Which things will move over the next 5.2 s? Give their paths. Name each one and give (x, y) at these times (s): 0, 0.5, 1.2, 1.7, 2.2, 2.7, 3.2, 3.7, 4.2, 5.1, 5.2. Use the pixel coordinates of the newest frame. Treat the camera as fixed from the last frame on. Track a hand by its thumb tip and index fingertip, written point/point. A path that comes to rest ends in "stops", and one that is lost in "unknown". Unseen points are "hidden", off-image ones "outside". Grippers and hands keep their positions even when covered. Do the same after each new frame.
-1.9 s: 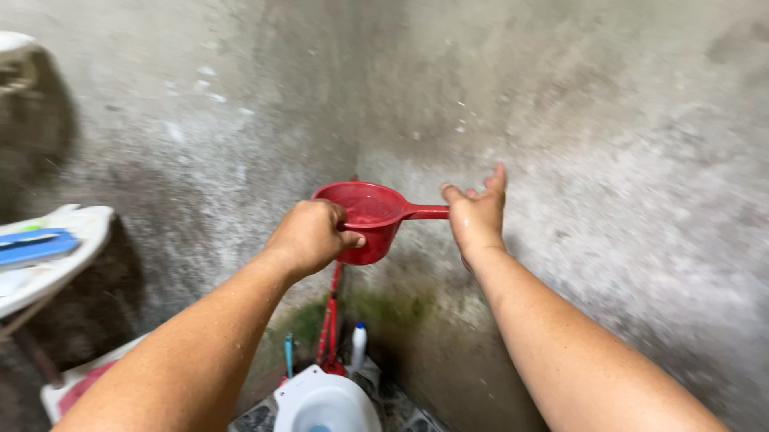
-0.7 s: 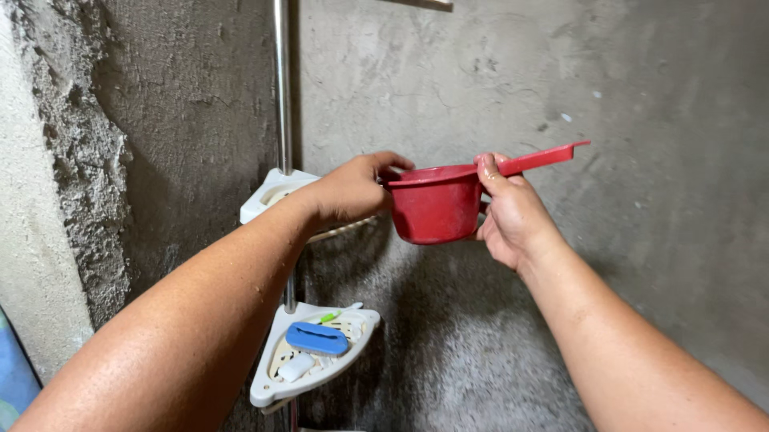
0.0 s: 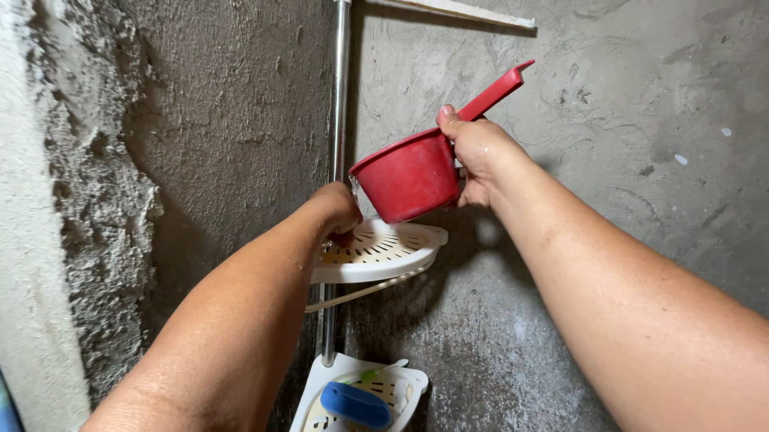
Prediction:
red plastic water dipper: (408, 175) (415, 183) (414, 185) (479, 223) (504, 273) (461, 286) (479, 311) (488, 229) (404, 201) (433, 354) (423, 359)
left hand: (358, 218)/(358, 222) (376, 220)/(366, 214) (366, 219)/(364, 216) (419, 254)/(431, 255) (424, 281)/(431, 275) (373, 307)/(378, 296) (332, 313)/(344, 300) (301, 267)/(298, 243) (318, 232)/(305, 244) (334, 354)/(335, 278) (329, 369)/(340, 297)
right hand: (444, 106)/(437, 131) (432, 116)/(430, 140) (431, 111)/(428, 132) (497, 149)/(490, 164) (535, 203)/(527, 221) (482, 210)/(477, 224) (519, 229)/(513, 246) (523, 117)/(510, 140) (443, 101)/(439, 126) (528, 287)/(520, 287) (519, 295)/(512, 297)

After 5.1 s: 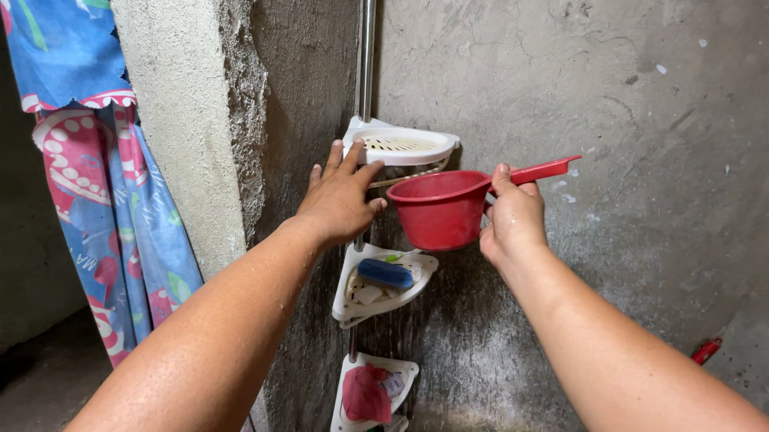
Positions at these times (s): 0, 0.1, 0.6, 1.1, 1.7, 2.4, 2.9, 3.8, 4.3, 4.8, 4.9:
red plastic water dipper: (441, 209) (435, 212) (429, 247) (430, 300) (430, 355) (435, 396) outside outside outside outside outside
left hand: (383, 203)/(380, 160) (381, 209)/(384, 171) (388, 269)/(392, 258) (394, 315)/(396, 317) (389, 372)/(393, 376) (404, 418)/(406, 396) outside outside outside outside outside
right hand: (504, 164)/(499, 166) (498, 170)/(493, 173) (484, 209)/(474, 210) (464, 291)/(471, 318) (458, 365)/(466, 352) (456, 431)/(458, 421) outside outside outside outside outside

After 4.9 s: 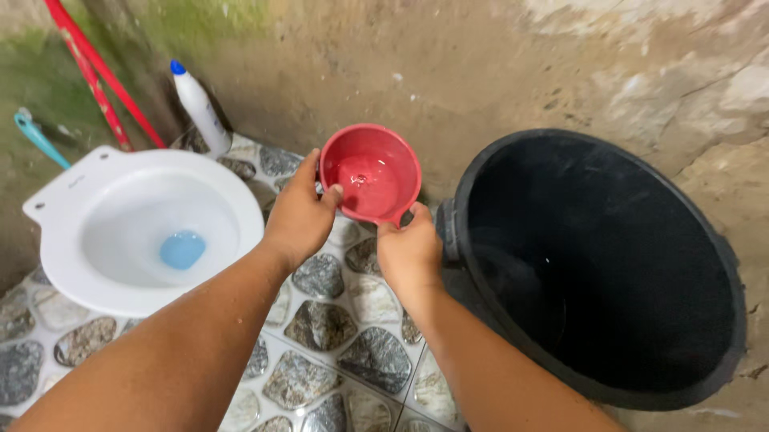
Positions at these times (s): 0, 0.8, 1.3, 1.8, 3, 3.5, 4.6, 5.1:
red plastic water dipper: (371, 174) (539, 185) (508, 224) (518, 249) (532, 171) (511, 81) (27, 200) (90, 322)
left hand: (337, 187)/(313, 149) (550, 190)/(534, 182) (505, 207)/(507, 195) (515, 192)/(505, 172) (537, 176)/(546, 164) (502, 93)/(495, 72) outside outside
right hand: (385, 220)/(411, 205) (607, 208)/(607, 222) (568, 233)/(567, 231) (556, 239)/(545, 234) (608, 201)/(596, 202) (621, 123)/(615, 110) (25, 252)/(34, 235) (84, 364)/(80, 353)

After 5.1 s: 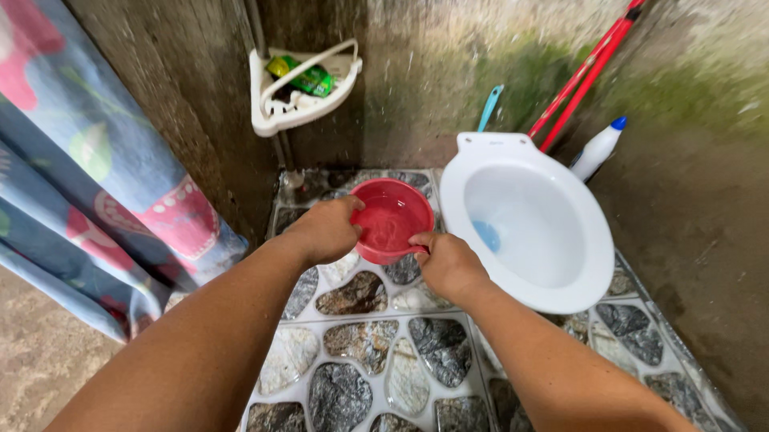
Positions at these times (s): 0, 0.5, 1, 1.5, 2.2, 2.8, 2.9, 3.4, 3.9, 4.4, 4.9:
red plastic water dipper: (392, 221) (382, 252) (382, 251) (373, 258) stops
left hand: (356, 231)/(360, 205) (369, 267)/(358, 248) (375, 262)/(363, 252) (372, 193)/(360, 184) outside outside outside (243, 4)/(246, 24) outside outside outside
right hand: (418, 252)/(413, 242) (400, 282)/(397, 270) (399, 282)/(397, 272) (384, 222)/(397, 191) outside outside outside (287, 42)/(283, 43) (260, 1)/(259, 8) outside outside

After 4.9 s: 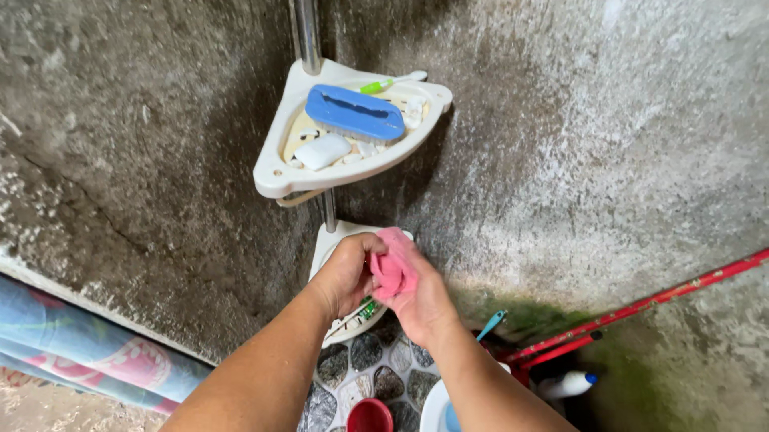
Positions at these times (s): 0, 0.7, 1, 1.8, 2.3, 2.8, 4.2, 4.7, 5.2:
pink cloth: (392, 265) (325, 343) (298, 368) (369, 425) (377, 414) (364, 408) (365, 410) (375, 396) (361, 422)
left hand: (388, 242)/(399, 245) (320, 302)/(337, 321) (304, 328)/(306, 339) (365, 413)/(369, 413) (376, 396)/(380, 411) (371, 385)/(382, 393) (365, 383)/(378, 401) (369, 379)/(369, 389) (367, 399)/(373, 397)
right hand: (409, 246)/(383, 240) (327, 310)/(321, 317) (308, 338)/(303, 345) (376, 413)/(383, 398) (372, 421)/(378, 406) (370, 390)/(364, 399) (372, 391)/(367, 400) (390, 384)/(376, 395) (388, 365)/(377, 375)

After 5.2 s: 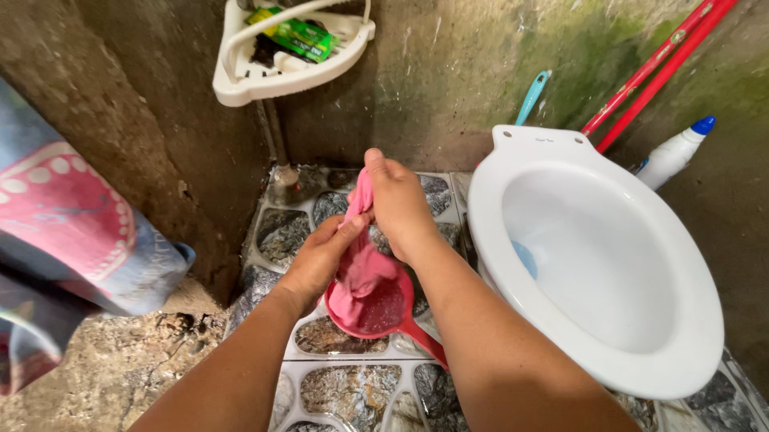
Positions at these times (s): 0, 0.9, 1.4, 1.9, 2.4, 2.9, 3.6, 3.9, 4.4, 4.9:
pink cloth: (361, 258) (358, 282) (341, 224) (348, 222) (344, 199) (333, 259) (297, 199) outside hidden hidden
left hand: (358, 219)/(365, 227) (358, 268)/(357, 252) (339, 240)/(337, 226) (328, 189)/(339, 188) (327, 180)/(347, 181) (332, 169)/(361, 191) (264, 107)/(298, 122) outside unknown
right hand: (374, 151)/(361, 181) (354, 271)/(362, 270) (378, 169)/(366, 169) (354, 227)/(347, 196) (320, 177)/(320, 191) (343, 176)/(324, 194) (295, 85)/(280, 133) outside unknown

